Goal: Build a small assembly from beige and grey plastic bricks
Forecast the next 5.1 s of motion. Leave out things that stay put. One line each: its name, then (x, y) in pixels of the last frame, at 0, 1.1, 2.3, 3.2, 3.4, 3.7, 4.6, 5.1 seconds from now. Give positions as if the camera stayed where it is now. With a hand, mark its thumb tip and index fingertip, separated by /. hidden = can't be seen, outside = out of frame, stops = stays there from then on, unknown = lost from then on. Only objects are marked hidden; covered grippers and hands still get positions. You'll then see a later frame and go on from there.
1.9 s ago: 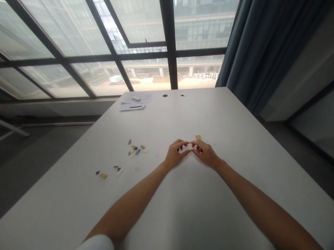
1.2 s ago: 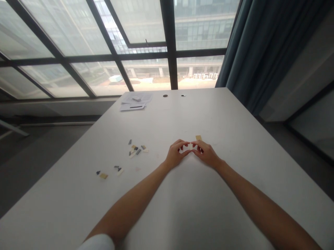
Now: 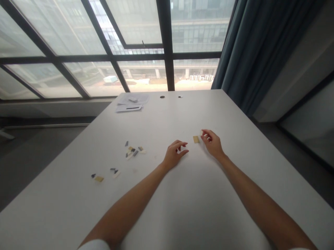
left hand: (188, 151)/(188, 145) (186, 146)/(187, 149) (186, 147)/(188, 150) (186, 147)/(188, 149) (186, 147)/(188, 149) (186, 147)/(188, 149) (184, 146)/(186, 149) (181, 144)/(183, 147)
right hand: (201, 136)/(201, 132) (203, 140)/(202, 137) (204, 140)/(202, 142) (203, 140)/(200, 141) (203, 140)/(200, 141) (203, 140)/(200, 141) (201, 138)/(198, 138) (188, 158)/(186, 162)

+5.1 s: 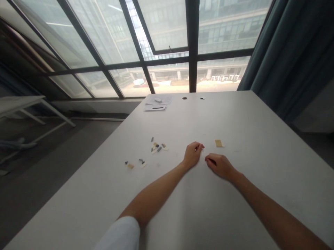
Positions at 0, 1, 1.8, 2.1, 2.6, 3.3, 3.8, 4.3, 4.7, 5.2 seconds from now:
thin grey brick: (163, 145) (163, 145) (163, 145) hidden hidden hidden (162, 146) (201, 149) (207, 149) (207, 150)
left hand: (202, 145)/(204, 149) (202, 145)/(204, 149) (199, 140)/(201, 142) (179, 135)/(179, 131) (162, 145)/(160, 141) (164, 146)/(161, 145) (162, 144)/(160, 145) (201, 147)/(199, 148) (207, 149)/(205, 151) (204, 151)/(204, 150)
right hand: (208, 160)/(206, 164) (208, 160)/(207, 164) (207, 160)/(207, 164) (207, 160)/(206, 164) (207, 160)/(207, 164) (207, 160)/(206, 163) (207, 160)/(206, 163) (208, 155)/(206, 151) (211, 152)/(210, 152) (210, 152)/(209, 152)

